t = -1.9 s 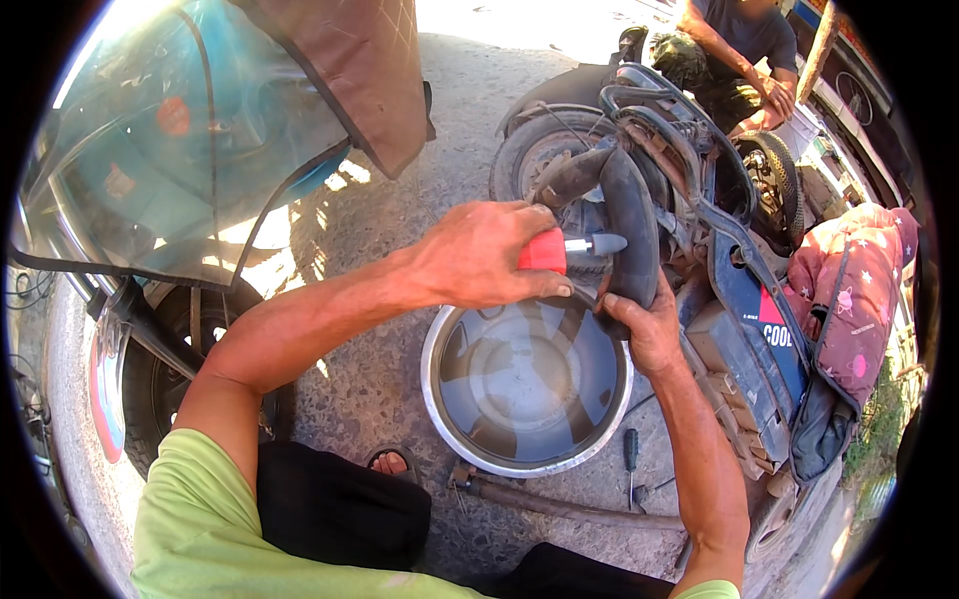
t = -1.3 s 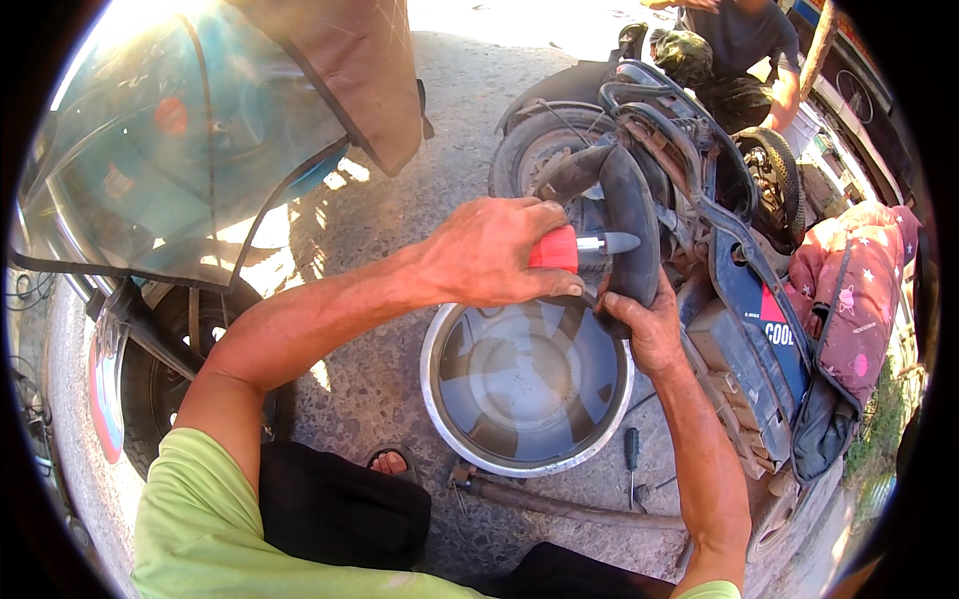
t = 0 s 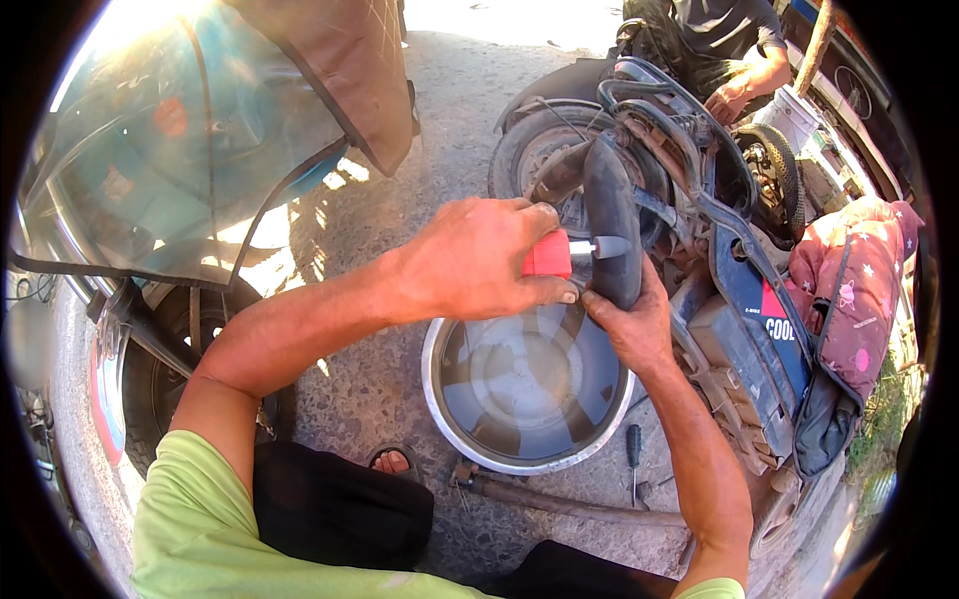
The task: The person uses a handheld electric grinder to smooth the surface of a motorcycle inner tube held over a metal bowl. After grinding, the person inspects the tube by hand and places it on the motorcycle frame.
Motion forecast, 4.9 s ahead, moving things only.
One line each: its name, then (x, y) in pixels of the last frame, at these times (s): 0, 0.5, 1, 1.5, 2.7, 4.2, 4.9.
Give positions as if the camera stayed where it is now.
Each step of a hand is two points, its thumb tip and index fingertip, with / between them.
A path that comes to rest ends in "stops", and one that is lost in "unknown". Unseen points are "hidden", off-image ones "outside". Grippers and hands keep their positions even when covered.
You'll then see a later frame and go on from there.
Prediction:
red handheld electric grinder: (551, 253) (552, 262) (554, 268) (552, 263) (550, 272) (541, 236) (541, 254)
left hand: (561, 301)/(539, 240) (559, 306)/(534, 248) (557, 309)/(536, 251) (559, 309)/(537, 248) (555, 315)/(536, 251) (561, 282)/(530, 212) (553, 300)/(525, 237)

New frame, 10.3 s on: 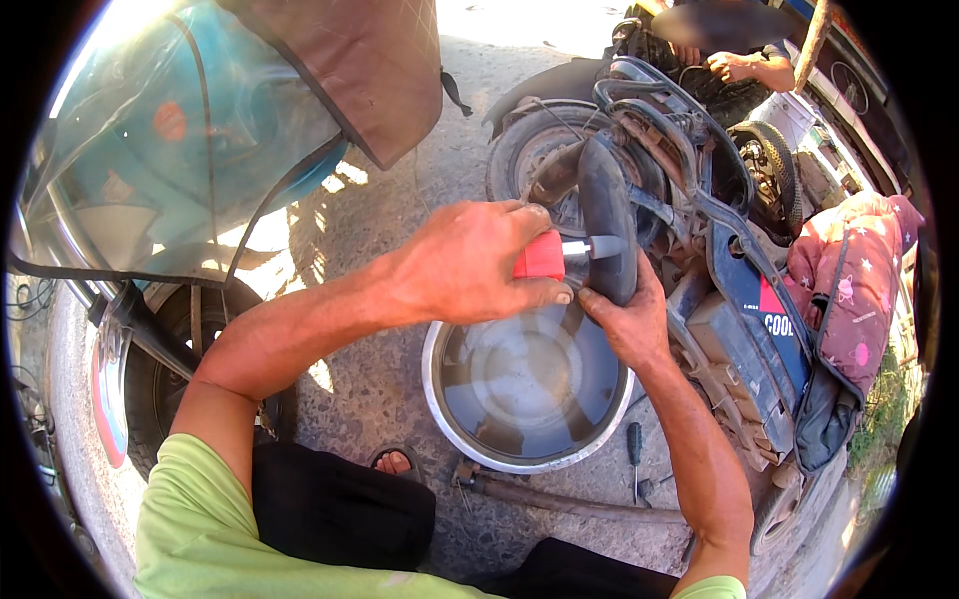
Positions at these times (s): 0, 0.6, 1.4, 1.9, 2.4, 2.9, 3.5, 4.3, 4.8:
red handheld electric grinder: (544, 256) (546, 255) (564, 247) (565, 242) (570, 251) (565, 243) (549, 256) (552, 260) (556, 266)
black rubber inner tube: (607, 210) (609, 211) (627, 206) (636, 205) (638, 205) (638, 206) (637, 206) (631, 207) (625, 207)
left hand: (554, 301)/(529, 240) (555, 301)/(535, 242) (573, 290)/(557, 231) (573, 285)/(563, 219) (579, 294)/(575, 226) (575, 288)/(571, 219) (557, 297)/(550, 236) (559, 303)/(552, 237) (560, 308)/(555, 242)
right hand: (583, 294)/(606, 239) (588, 293)/(608, 243) (602, 289)/(608, 260) (617, 282)/(612, 263) (620, 281)/(615, 257) (622, 279)/(615, 259) (611, 280)/(612, 260) (606, 282)/(607, 259) (597, 285)/(603, 260)

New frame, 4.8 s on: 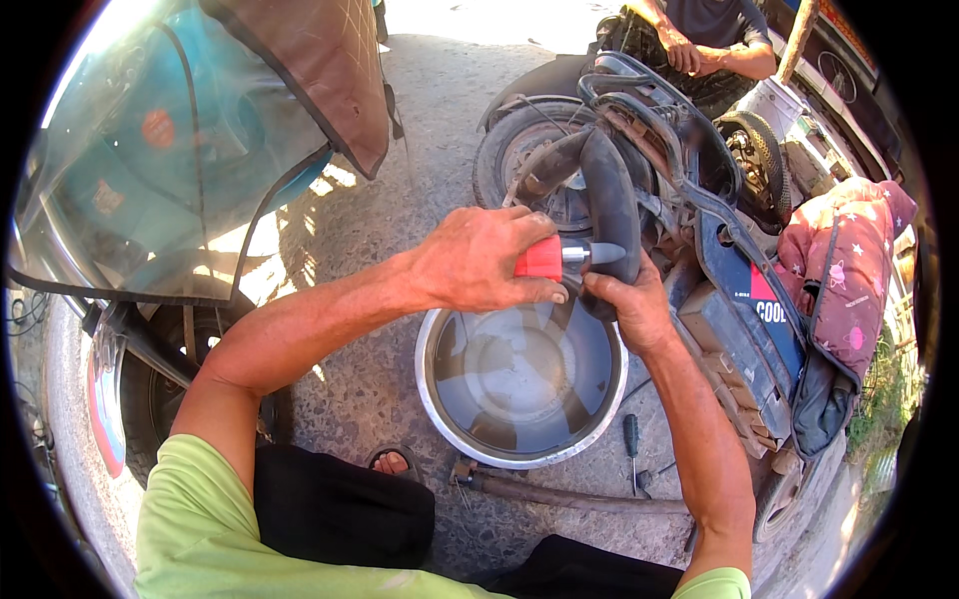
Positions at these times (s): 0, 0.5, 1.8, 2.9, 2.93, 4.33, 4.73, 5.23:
red handheld electric grinder: (544, 259) (552, 261) (544, 265) (530, 246) (530, 247) (524, 265) stops
black rubber inner tube: (611, 199) (601, 198) (597, 196) (594, 203) (594, 203) hidden (587, 204) (587, 204)
left hand: (550, 301)/(543, 236) (561, 305)/(549, 243) (549, 308)/(536, 246) (548, 291)/(522, 223) (547, 291)/(521, 222) (532, 305)/(506, 250) stops

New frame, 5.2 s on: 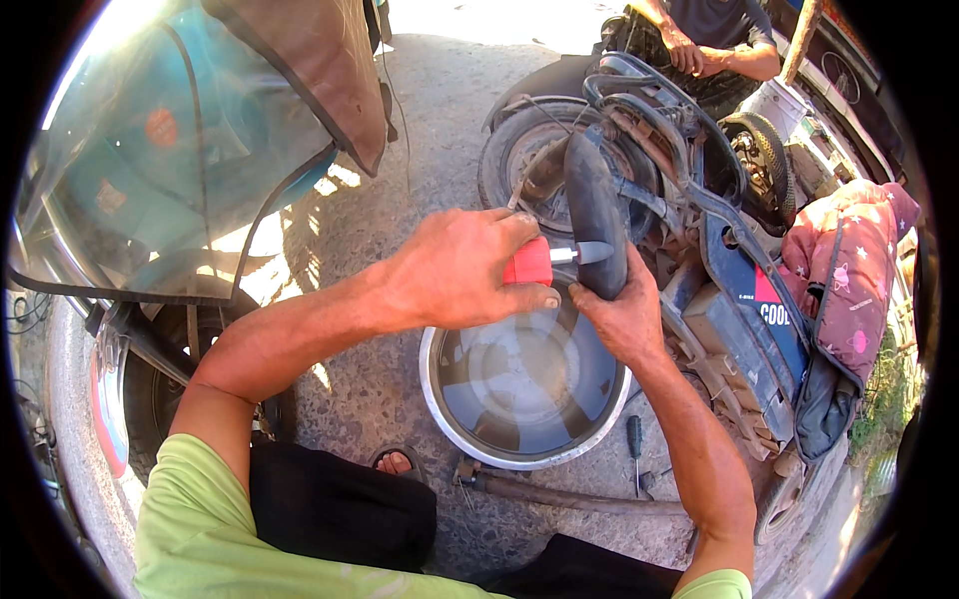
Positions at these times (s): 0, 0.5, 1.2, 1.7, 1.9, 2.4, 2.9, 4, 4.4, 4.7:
red handheld electric grinder: (532, 262) (532, 266) (529, 256) (523, 262) (488, 222) (428, 250) (415, 287) (402, 329) stops
black rubber inner tube: (593, 205) (593, 204) (593, 203) (611, 215) (620, 229) (610, 246) (635, 215) (608, 266) stops
left hand: (543, 301)/(513, 252) (542, 305)/(515, 254) (542, 297)/(516, 236) (535, 305)/(521, 245) (518, 254)/(491, 226) (447, 260)/(424, 259) (432, 301)/(411, 293) (417, 308)/(400, 303) (448, 234)/(440, 222) (522, 263)/(541, 213)
right hand: (575, 286)/(596, 237) (574, 285)/(594, 236) (574, 285)/(595, 235) (598, 299)/(617, 243) (626, 323)/(647, 263) (643, 319)/(660, 257) (702, 266)/(725, 212) (692, 301)/(703, 232) (688, 301)/(699, 230) (687, 299)/(696, 227)

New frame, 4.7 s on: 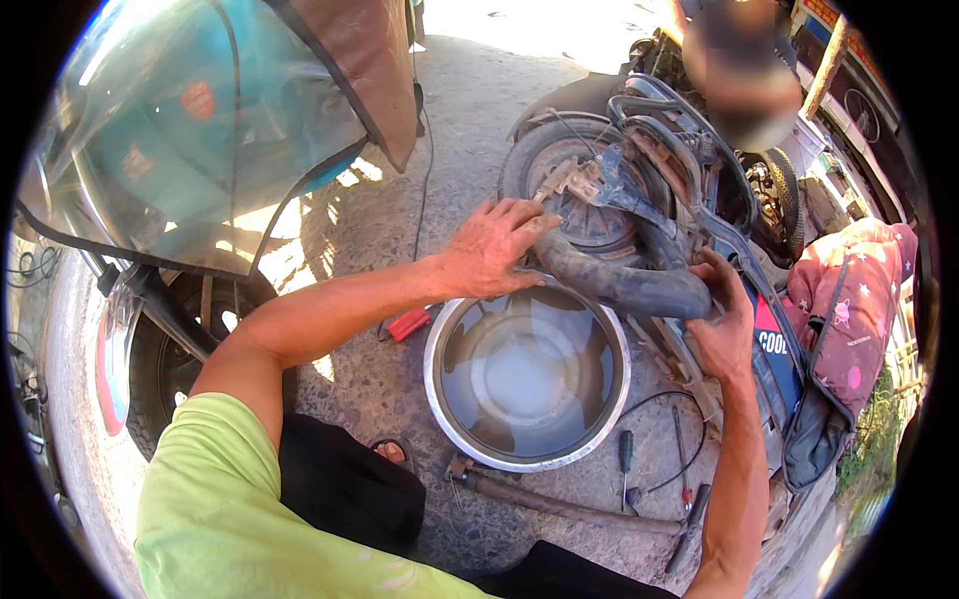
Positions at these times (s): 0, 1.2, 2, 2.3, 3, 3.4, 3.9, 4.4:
black rubber inner tube: (617, 282) (645, 240) (650, 256) (622, 255) (614, 242) (624, 248) (605, 257) (599, 259)
left hand: (533, 270)/(556, 224) (615, 195)/(612, 175) (595, 235)/(591, 225) (569, 241)/(564, 233) (559, 259)/(576, 216) (575, 243)/(582, 218) (561, 242)/(573, 213) (550, 247)/(565, 210)
right hand: (688, 318)/(703, 251) (627, 300)/(633, 294) (657, 298)/(646, 296) (640, 297)/(637, 296) (636, 295)/(644, 285) (638, 294)/(663, 269) (621, 308)/(647, 269) (620, 311)/(642, 271)

